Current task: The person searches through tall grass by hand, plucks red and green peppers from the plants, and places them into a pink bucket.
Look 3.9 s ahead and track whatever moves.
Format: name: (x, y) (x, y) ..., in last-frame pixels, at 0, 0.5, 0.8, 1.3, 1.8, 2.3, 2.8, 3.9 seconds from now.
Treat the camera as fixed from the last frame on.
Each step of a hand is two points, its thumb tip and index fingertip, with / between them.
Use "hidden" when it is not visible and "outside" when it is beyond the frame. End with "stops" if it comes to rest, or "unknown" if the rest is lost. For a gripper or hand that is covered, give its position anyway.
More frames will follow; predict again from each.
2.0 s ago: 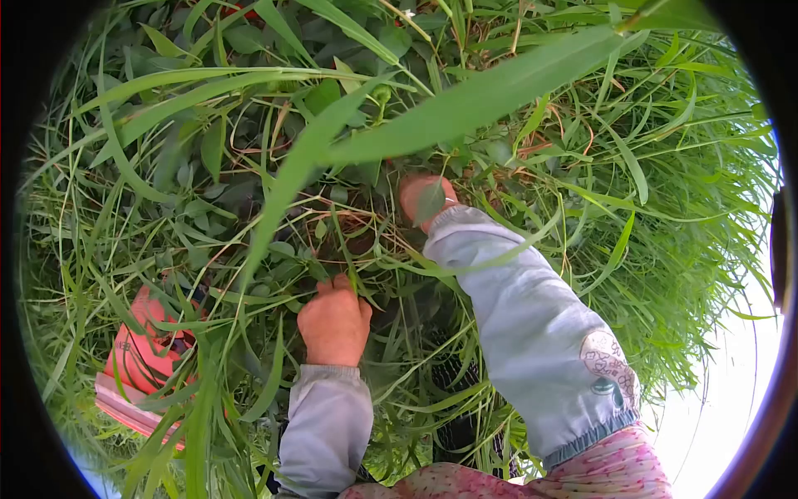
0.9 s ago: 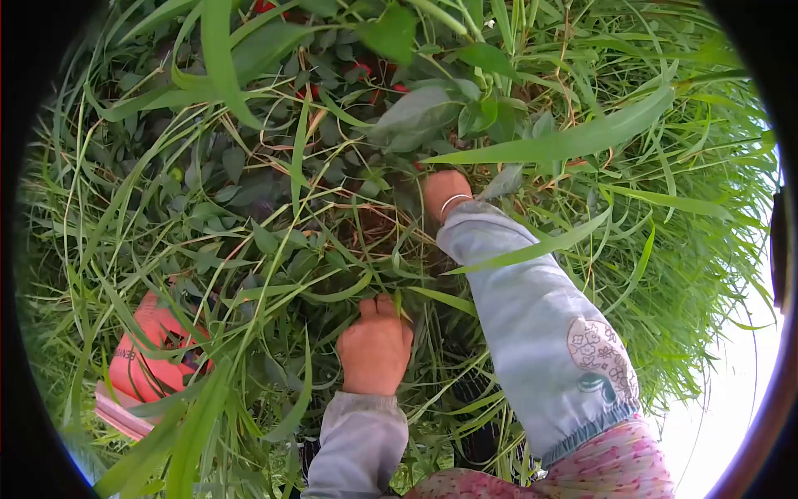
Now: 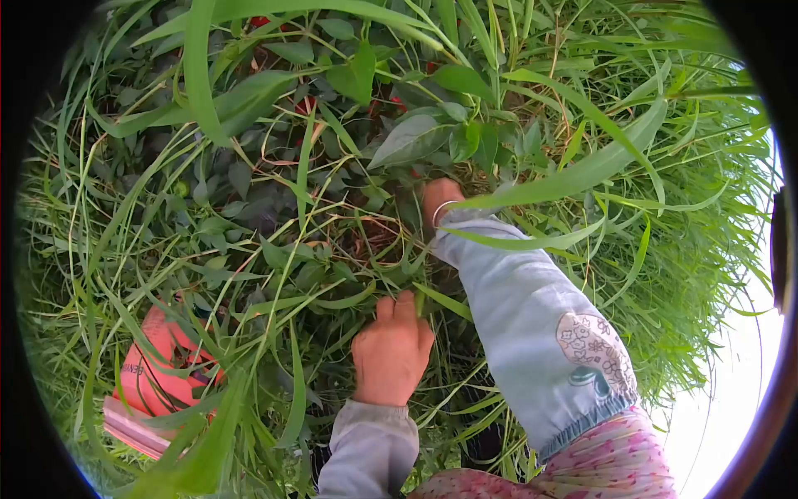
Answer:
bunch of red and green peppers: hidden (408, 341) (428, 329) (429, 324) (429, 320) (429, 315) stops
left hand: (418, 326)/(406, 299) (417, 324)/(409, 302) (437, 333)/(432, 310) (449, 329)/(442, 307) (437, 325)/(430, 304) (440, 319)/(433, 298) (433, 316)/(428, 295) (437, 318)/(437, 297)
right hand: (427, 196)/(433, 193) (432, 202)/(435, 195) (430, 192)/(431, 190) (429, 222)/(430, 220) (427, 210)/(436, 204) (423, 204)/(434, 198) (423, 202)/(432, 197) (413, 221)/(416, 207)

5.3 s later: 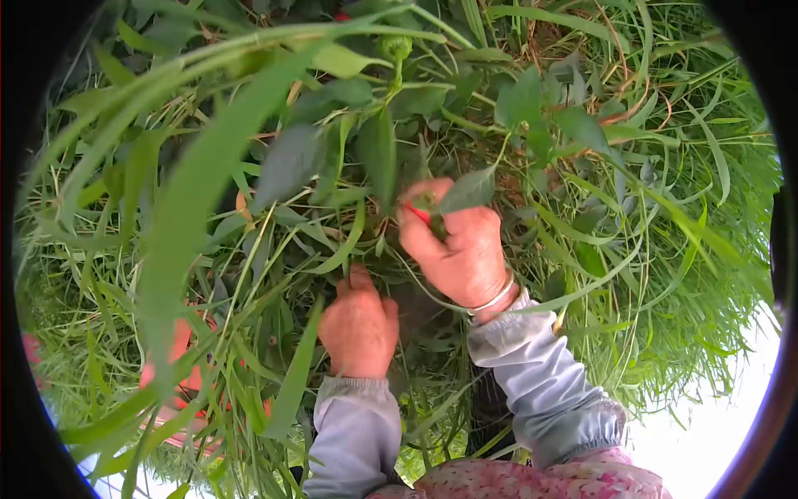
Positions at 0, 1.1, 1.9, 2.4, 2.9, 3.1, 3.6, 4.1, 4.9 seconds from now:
left hand: (378, 300)/(358, 265) (345, 299)/(318, 272) (362, 294)/(338, 262) (366, 292)/(346, 259) (364, 290)/(349, 258) (366, 289)/(349, 259) (369, 290)/(355, 260) (375, 291)/(361, 259) (377, 292)/(363, 258)
right hand: (410, 218)/(418, 207) (346, 172)/(357, 169) (346, 170)/(358, 166) (354, 187)/(366, 181) (346, 216)/(336, 203) (357, 182)/(356, 169) (352, 191)/(357, 177) (358, 194)/(362, 176) (367, 182)/(371, 181)

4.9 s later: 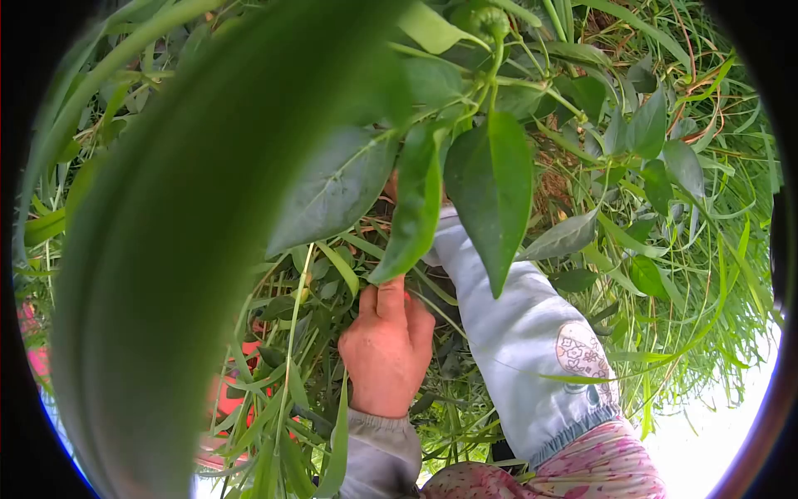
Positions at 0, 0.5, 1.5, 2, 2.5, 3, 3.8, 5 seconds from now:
bunch of red and green peppers: hidden hidden (363, 316) (384, 346) (408, 378) (435, 410) hidden hidden
slim red pepper: hidden hidden (446, 243) (455, 251) (486, 243) (525, 232) hidden hidden
left hand: (412, 307)/(397, 270) (418, 304)/(402, 266) (340, 260)/(343, 254) (421, 218)/(402, 197) (408, 252)/(395, 233) (428, 399)/(454, 321) (223, 472)/(213, 450) (424, 410)/(412, 390)
right hand: (391, 175)/(395, 174) (400, 167)/(396, 174) (414, 196)/(404, 194) (414, 202)/(400, 196) (407, 208)/(405, 200) (527, 164)/(511, 154) outside/(213, 483) outside

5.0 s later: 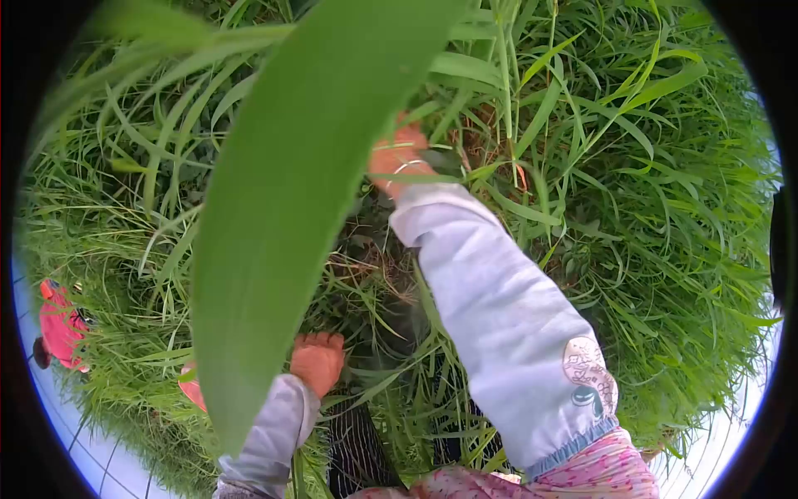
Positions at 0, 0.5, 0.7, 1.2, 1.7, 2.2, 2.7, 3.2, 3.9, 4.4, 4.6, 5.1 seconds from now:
small green pepper: hidden hidden hidden hidden hidden hidden (552, 281) (508, 259) (468, 205) hidden hidden hidden
plump red pepper: hidden (394, 168) (394, 168) (394, 168) (394, 168) (394, 168) (394, 168) (394, 168) (394, 168) (394, 168) (368, 212) (350, 275)
leafy pepper plant branch: hidden (366, 159) (366, 159) (366, 159) (366, 159) (366, 159) (366, 159) (366, 159) (366, 159) (348, 176) (337, 196) (333, 216)
left hand: (339, 355)/(335, 343) (352, 326)/(347, 320) (388, 252)/(389, 243) (466, 256)/(487, 227) (478, 256)/(488, 240) (481, 260)/(484, 244) (477, 267)/(485, 246) (477, 271)/(483, 249) (480, 274)/(479, 243) (408, 278)/(419, 259) (364, 230)/(356, 218) (351, 257)/(351, 243)
right hand: (381, 133)/(367, 109) (494, 222)/(514, 193) (490, 233)/(508, 210) (495, 256)/(507, 226) (552, 302)/(557, 288) (567, 294)/(563, 289) (546, 287)/(538, 280) (505, 265)/(505, 260) (452, 208)/(445, 204) (396, 202)/(396, 195) (396, 220)/(395, 210) (400, 233)/(394, 220)

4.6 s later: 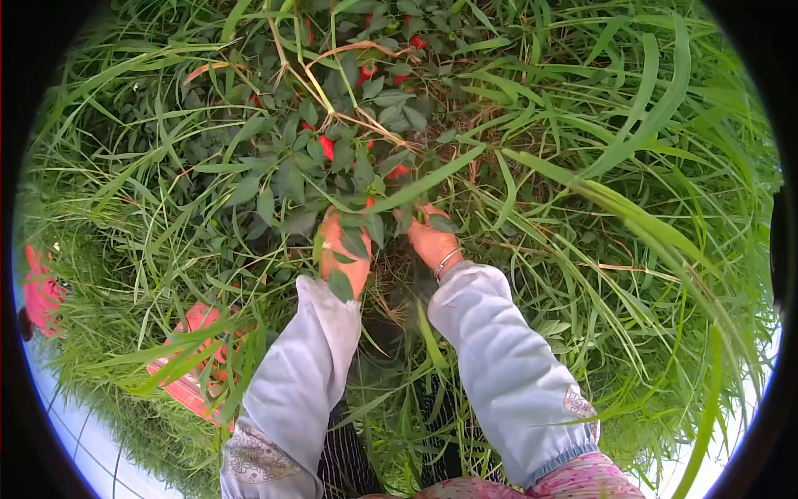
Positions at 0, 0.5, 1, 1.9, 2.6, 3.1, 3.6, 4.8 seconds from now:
plump red pepper: (369, 203) (341, 277) (312, 364) hidden (318, 265) (313, 263) (309, 261) (371, 285)
leafy pepper plant branch: (337, 181) (329, 204) (344, 232) (343, 228) (349, 219) (344, 222) (337, 219) (360, 181)
left hand: (363, 224)/(355, 209) (344, 254)/(345, 237) (322, 340)/(330, 332) outside (366, 297)/(374, 286) (399, 380)/(385, 370) (367, 276)/(375, 265) (384, 296)/(380, 274)
right hand: (400, 216)/(400, 203) (403, 231)/(398, 216) (406, 252)/(401, 242) (400, 277)/(390, 257) (408, 280)/(384, 260) (399, 273)/(389, 263) (400, 280)/(389, 270) (422, 258)/(422, 236)

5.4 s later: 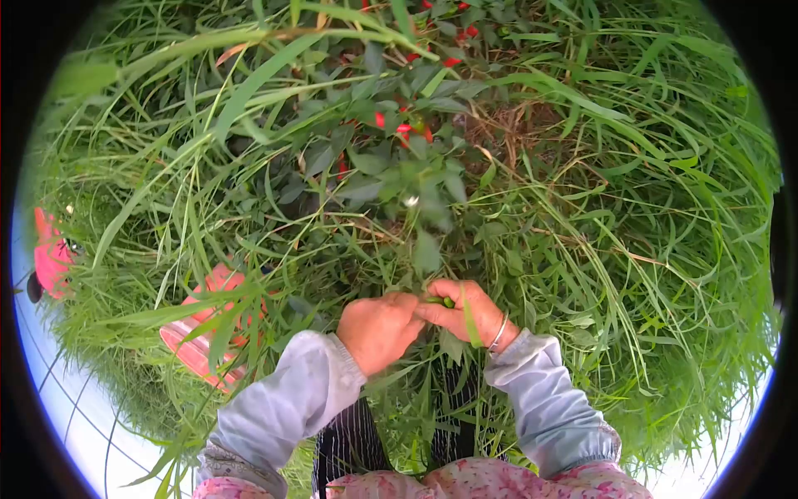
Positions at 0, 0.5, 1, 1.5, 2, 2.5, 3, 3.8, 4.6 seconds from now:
small green pepper: (440, 301) (407, 280) (372, 257) (449, 119) (425, 167) hidden hidden hidden hidden
plump red pepper: (364, 290) (326, 314) (323, 302) (282, 285) (324, 274) (301, 277) (337, 416) hidden hidden
leafy pepper plant branch: (405, 150) (405, 150) (405, 150) (413, 119) (397, 145) (383, 196) (377, 252) (393, 290) (410, 287)
long red pepper: hidden (373, 126) (373, 126) (399, 107) (388, 151) (372, 230) (342, 367) hidden hidden
left hand: (416, 325)/(410, 311) (339, 322)/(334, 307) (339, 307)/(332, 299) (292, 270)/(284, 276) (351, 231)/(341, 228) (364, 239)/(355, 218) (354, 381)/(357, 367) (165, 348)/(165, 341) (391, 338)/(388, 318)
right hand: (424, 311)/(429, 305) (426, 329)/(429, 312) (354, 263)/(353, 252) (431, 123)/(430, 118) (405, 173)/(408, 170) (407, 242)/(404, 230) (400, 286)/(406, 271) (429, 285)/(420, 266) (416, 307)/(407, 284)

